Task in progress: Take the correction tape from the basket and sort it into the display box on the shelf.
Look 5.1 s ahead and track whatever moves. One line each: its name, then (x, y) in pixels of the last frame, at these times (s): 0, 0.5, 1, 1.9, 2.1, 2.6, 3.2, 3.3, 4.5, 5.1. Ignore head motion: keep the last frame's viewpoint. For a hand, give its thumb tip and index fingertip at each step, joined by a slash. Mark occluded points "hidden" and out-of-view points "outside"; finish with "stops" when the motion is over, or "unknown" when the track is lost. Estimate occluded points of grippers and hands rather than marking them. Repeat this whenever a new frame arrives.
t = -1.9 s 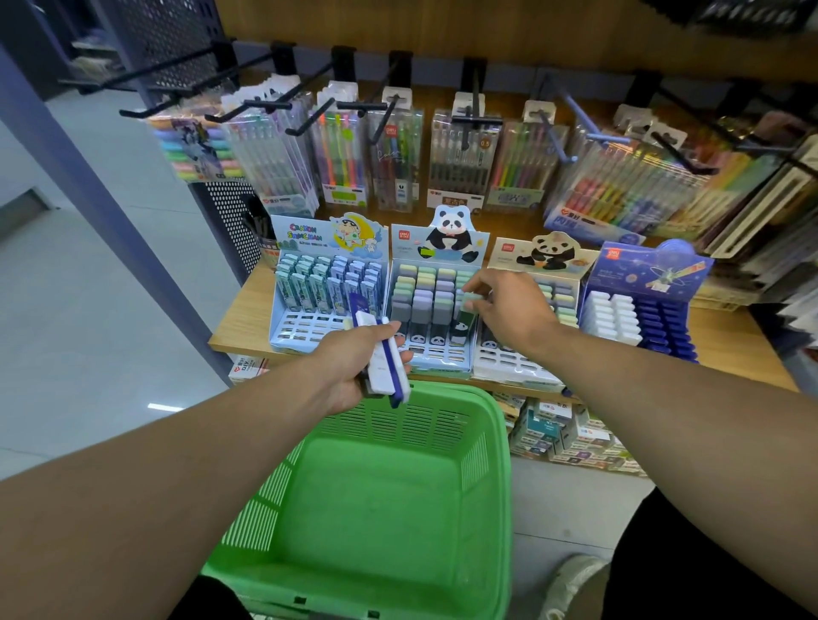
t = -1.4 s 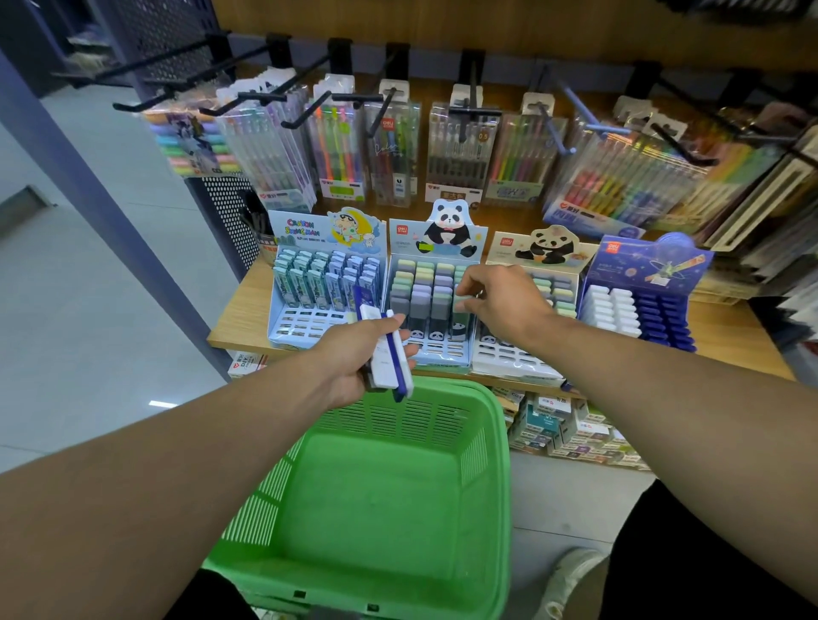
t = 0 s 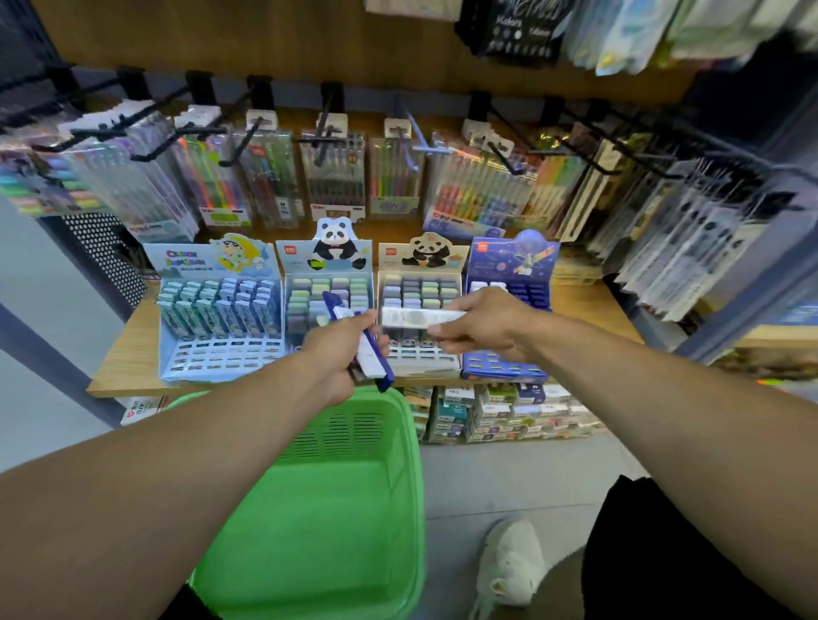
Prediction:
white correction tape: (421, 317) (512, 334) stops
white correction tape: (367, 354) (418, 366) (423, 362) (421, 356) (419, 351) (421, 334) (499, 334) (495, 336) (489, 342) (489, 342)
dark blue correction tape: (381, 362) (428, 381) (434, 370) (433, 364) (431, 361) (403, 346) (404, 361) (409, 361) (416, 356) (438, 328)
dark blue correction tape: (335, 308) (409, 312) (421, 306) (419, 302) (409, 299) (385, 286) (384, 306) stops
left hand: (380, 314)/(383, 325) (451, 334)/(444, 344) (448, 314)/(447, 332) (437, 315)/(445, 330) (429, 310)/(438, 329) (395, 279)/(405, 307) (420, 321)/(417, 328) (422, 323)/(422, 330) (421, 321)/(424, 325) (419, 322)/(417, 329)
right hand: (433, 334)/(438, 323) (510, 323)/(519, 311) (513, 320)/(512, 315) (529, 323)/(518, 324) (486, 313)/(495, 316) (402, 366)/(419, 353) (506, 331)/(510, 321) (502, 329)/(503, 326) (472, 327)/(483, 337) (462, 337)/(455, 330)

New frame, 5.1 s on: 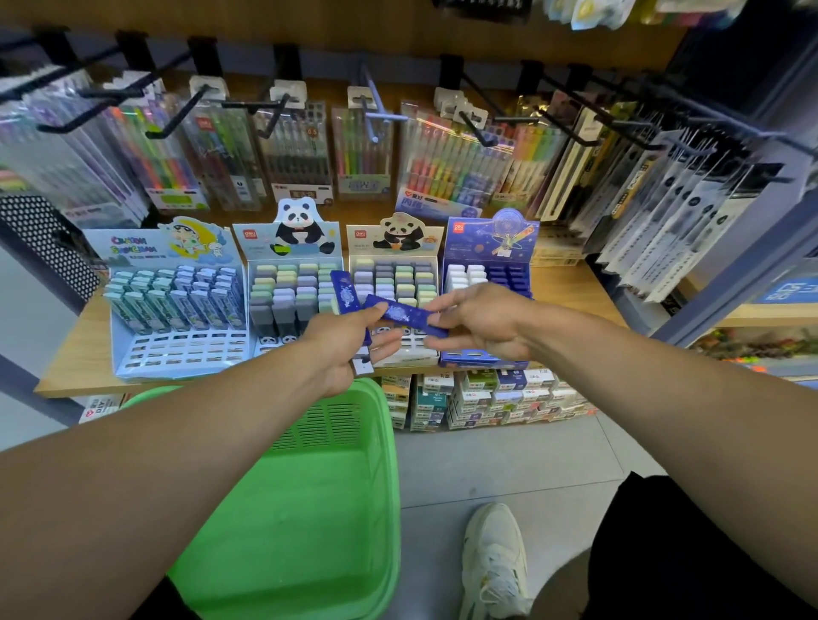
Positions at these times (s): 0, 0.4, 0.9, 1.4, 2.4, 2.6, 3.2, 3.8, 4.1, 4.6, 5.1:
dark blue correction tape: (406, 316) (512, 325) (507, 333) stops
dark blue correction tape: (346, 297) (382, 318) (396, 320) (401, 318) (526, 337) (540, 364) (531, 330) (525, 333) stops
purple-capped panda correction tape: hidden hidden (384, 361) (389, 355) (404, 341) stops
yellow-capped panda correction tape: hidden (366, 355) (374, 353) (375, 350) (386, 352) (386, 352) (384, 352) stops
left hand: (387, 310)/(385, 317) (397, 309)/(398, 321) (405, 330)/(411, 328) (416, 332)/(419, 330) (407, 339)/(420, 337) (409, 339)/(422, 341) (406, 341)/(419, 339) (404, 340)/(417, 343) (402, 339)/(415, 340) (399, 338)/(413, 339) (400, 328)/(412, 334)
right hand: (432, 324)/(426, 317) (516, 324)/(520, 312) (512, 330)/(512, 318) (514, 330)/(507, 324) (512, 336)/(510, 338) (536, 355)/(539, 347) (541, 329)/(529, 323) (533, 335)/(532, 321) (531, 332)/(533, 320) (540, 334)/(541, 323) (543, 327)/(542, 318)

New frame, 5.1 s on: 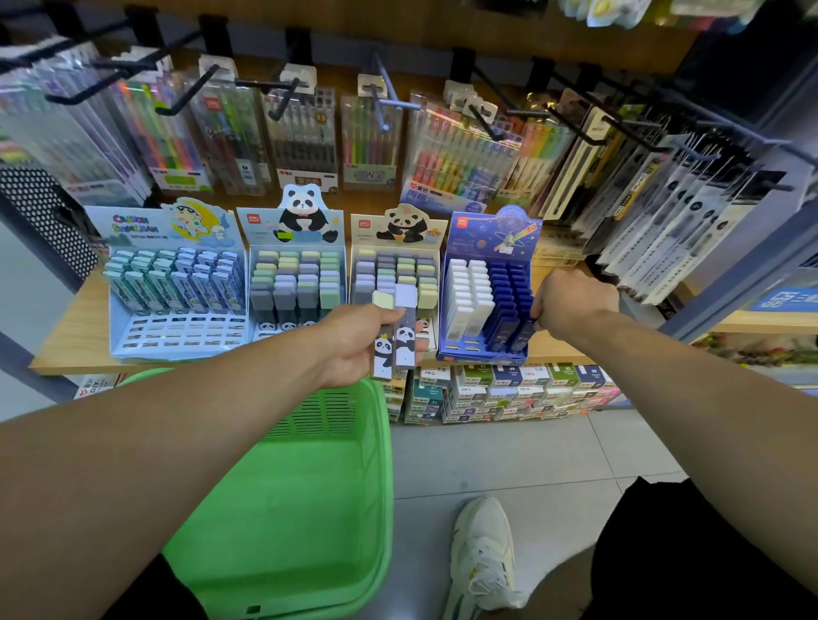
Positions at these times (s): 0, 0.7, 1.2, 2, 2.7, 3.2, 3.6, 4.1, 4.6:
purple-capped panda correction tape: (405, 327) (415, 305) (405, 314) (367, 312) stops
yellow-capped panda correction tape: (382, 336) (367, 341) (329, 339) (321, 324) (358, 304) (389, 305) (385, 309) stops
left hand: (401, 318)/(412, 324) (383, 322)/(397, 327) (328, 323)/(325, 317) (321, 312)/(321, 306) (355, 301)/(345, 291) (338, 345)/(362, 285) (354, 352)/(363, 288) (353, 357)/(363, 293) (361, 358)/(369, 293)
right hand: (542, 323)/(541, 314) (427, 283)/(431, 277) (414, 302)/(414, 293) (389, 291)/(375, 293) (358, 283)/(356, 275) (392, 295)/(391, 291) (399, 292)/(387, 292) (406, 299)/(389, 283) (478, 292)/(526, 275)

